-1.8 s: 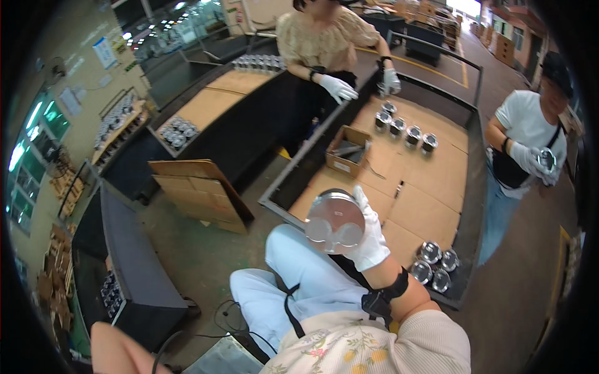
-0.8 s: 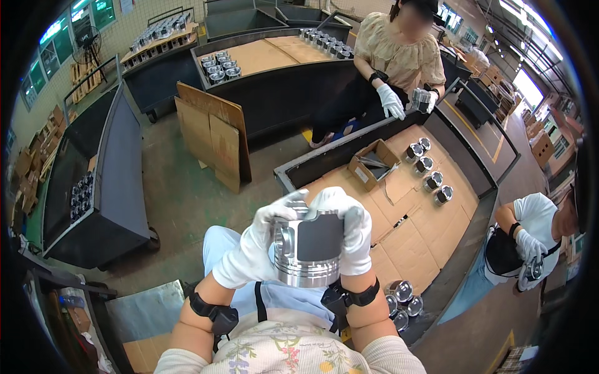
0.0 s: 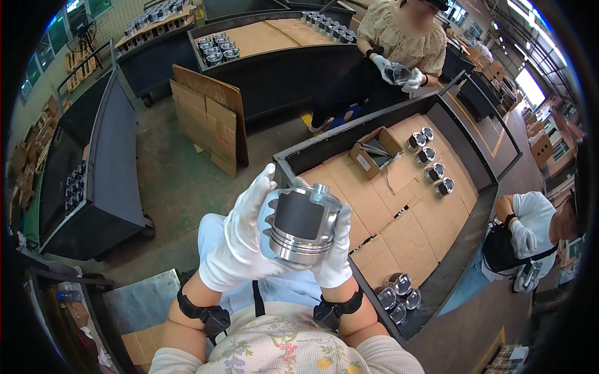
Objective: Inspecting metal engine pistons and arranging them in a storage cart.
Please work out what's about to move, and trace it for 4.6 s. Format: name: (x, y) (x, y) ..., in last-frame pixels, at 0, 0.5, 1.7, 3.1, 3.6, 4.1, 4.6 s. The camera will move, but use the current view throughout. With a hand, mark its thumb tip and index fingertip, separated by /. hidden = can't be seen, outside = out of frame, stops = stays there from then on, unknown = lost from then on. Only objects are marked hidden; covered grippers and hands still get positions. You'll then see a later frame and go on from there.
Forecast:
silver metal engine piston: (302, 225) (307, 224) (305, 256) (357, 211) (362, 206) stops
left hand: (297, 248)/(276, 181) (294, 236)/(291, 206) (301, 275)/(294, 200) (320, 245)/(320, 226) (330, 229)/(334, 200) (295, 253)/(313, 211) (300, 249)/(302, 232)
right hand: (349, 209)/(300, 187) (339, 204)/(304, 198) (341, 186)/(287, 203) (365, 204)/(369, 212) (304, 193)/(310, 168) (277, 196)/(318, 155) (365, 238)/(359, 246)

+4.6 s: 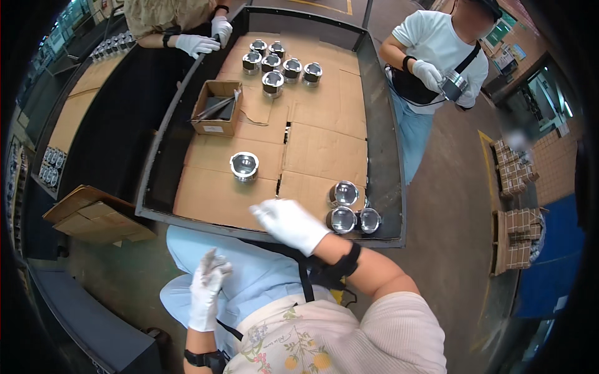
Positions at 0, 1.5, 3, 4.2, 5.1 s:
silver metal engine piston: (344, 194) (245, 176) (159, 268) (190, 294) (180, 274)
right hand: (258, 211)/(265, 216) (247, 157)/(254, 173) (171, 229)/(164, 233) (167, 243)/(183, 276) (181, 227)/(159, 252)

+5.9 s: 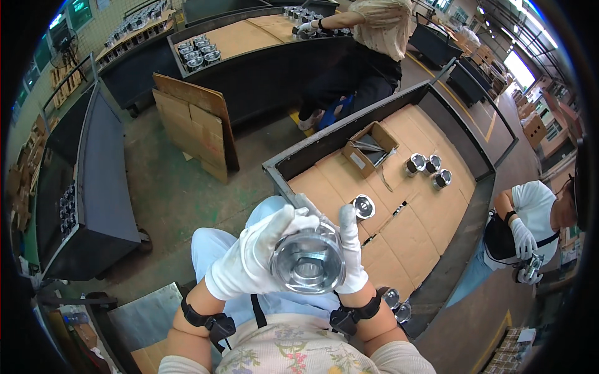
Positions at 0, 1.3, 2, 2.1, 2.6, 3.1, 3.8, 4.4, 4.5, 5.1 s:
silver metal engine piston: (309, 259) (391, 191) (380, 193) stops
silver metal engine piston: (389, 297) (389, 297) (389, 297) (389, 297) (381, 298) (399, 260) (333, 212) (298, 225) (299, 226) (316, 220)
left hand: (307, 282)/(286, 201) (342, 211)/(329, 189) (332, 214)/(320, 202) (333, 214)/(322, 202) (332, 216)/(321, 205) (339, 209)/(330, 194) (286, 216)/(293, 204) (311, 259)/(259, 190) (311, 254)/(260, 189) (257, 204)/(245, 181)
right hand: (358, 205)/(298, 204) (397, 196)/(395, 199) (399, 206)/(395, 221) (397, 240)/(398, 254) (374, 305)/(376, 309) (404, 249)/(407, 258) (385, 180)/(351, 180) (342, 188)/(311, 196) (332, 186)/(304, 195) (334, 194)/(314, 198)

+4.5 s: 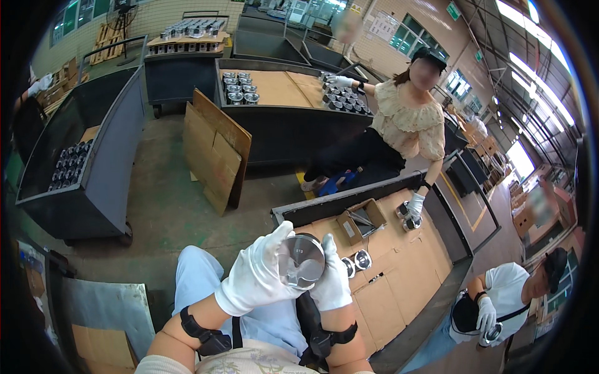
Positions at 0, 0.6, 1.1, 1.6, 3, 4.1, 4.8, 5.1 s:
silver metal engine piston: (300, 261) (306, 266) (311, 265) (315, 269) (311, 267) (321, 273) (331, 266) (334, 265)
left hand: (305, 285)/(286, 222) (269, 236)/(263, 216) (213, 147)/(245, 149) (239, 164)/(255, 166) (296, 279)/(313, 245) (307, 301)/(318, 260) (314, 295)/(315, 288) (311, 290)/(318, 290)
right hand: (330, 239)/(307, 240) (327, 248)/(308, 248) (330, 251)/(313, 248) (333, 254)/(317, 251) (331, 261)/(325, 238) (347, 256)/(317, 249) (352, 261)/(320, 246) (363, 260)/(319, 237)

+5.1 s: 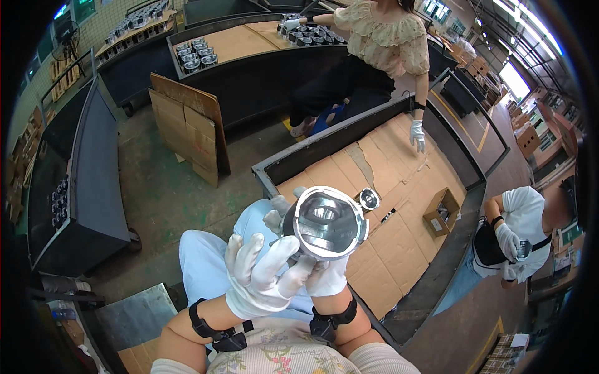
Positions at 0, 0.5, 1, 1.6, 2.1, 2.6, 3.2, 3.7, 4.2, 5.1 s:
silver metal engine piston: (324, 224) (320, 226) (316, 260) (320, 261) (298, 255) (310, 239) (334, 266) (331, 270) (343, 227) (337, 250)
left hand: (303, 261)/(310, 260) (302, 267)/(301, 272) (294, 265)/(290, 243) (299, 266)/(297, 237) (303, 269)/(278, 214) (316, 296)/(274, 206) (323, 295)/(309, 237) (300, 270)/(306, 249) (298, 266)/(266, 214) (311, 297)/(304, 215)
right hand: (360, 211)/(301, 191) (344, 208)/(293, 194) (369, 200)/(292, 200) (368, 199)/(294, 200) (365, 198)/(295, 202) (356, 204)/(318, 209) (343, 210)/(306, 216) (348, 209)/(296, 214) (380, 211)/(344, 201) (389, 212)/(333, 204)

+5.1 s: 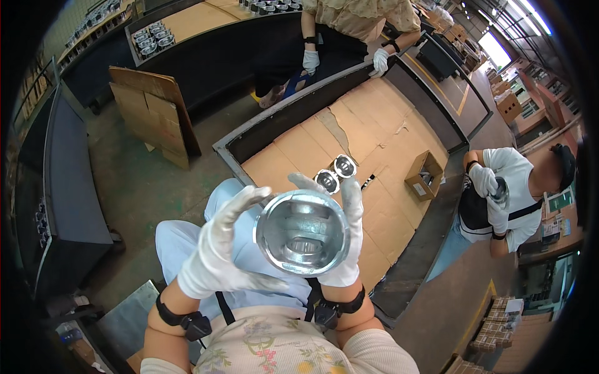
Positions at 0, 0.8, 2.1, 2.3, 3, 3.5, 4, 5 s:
silver metal engine piston: (326, 182) (326, 182) (318, 204) (337, 216) (335, 263) (328, 180) (186, 30) (187, 53)
silver metal engine piston: (343, 167) (343, 167) (350, 190) (372, 201) (381, 242) (366, 158) (221, 15) (182, 44)
silver metal engine piston: (302, 234) (317, 243) (278, 137) (324, 156) (347, 178) (299, 72) (114, 47) (131, 40)
silver metal engine piston: (498, 191) (498, 191) (498, 191) (498, 191) (368, 117) outside hidden (123, 36)
left hand: (282, 288)/(259, 197) (307, 234)/(319, 220) (278, 121)/(293, 125) (327, 143)/(322, 148) (342, 167)/(344, 167) (289, 63)/(305, 61) (109, 46)/(120, 39) (127, 42)/(130, 41)
right hand: (361, 184)/(294, 179) (348, 220)/(325, 233) (331, 204)/(329, 199) (348, 219)/(348, 208) (348, 265)/(351, 261) (340, 193)/(348, 175) (210, 33)/(204, 26) (179, 50)/(184, 52)

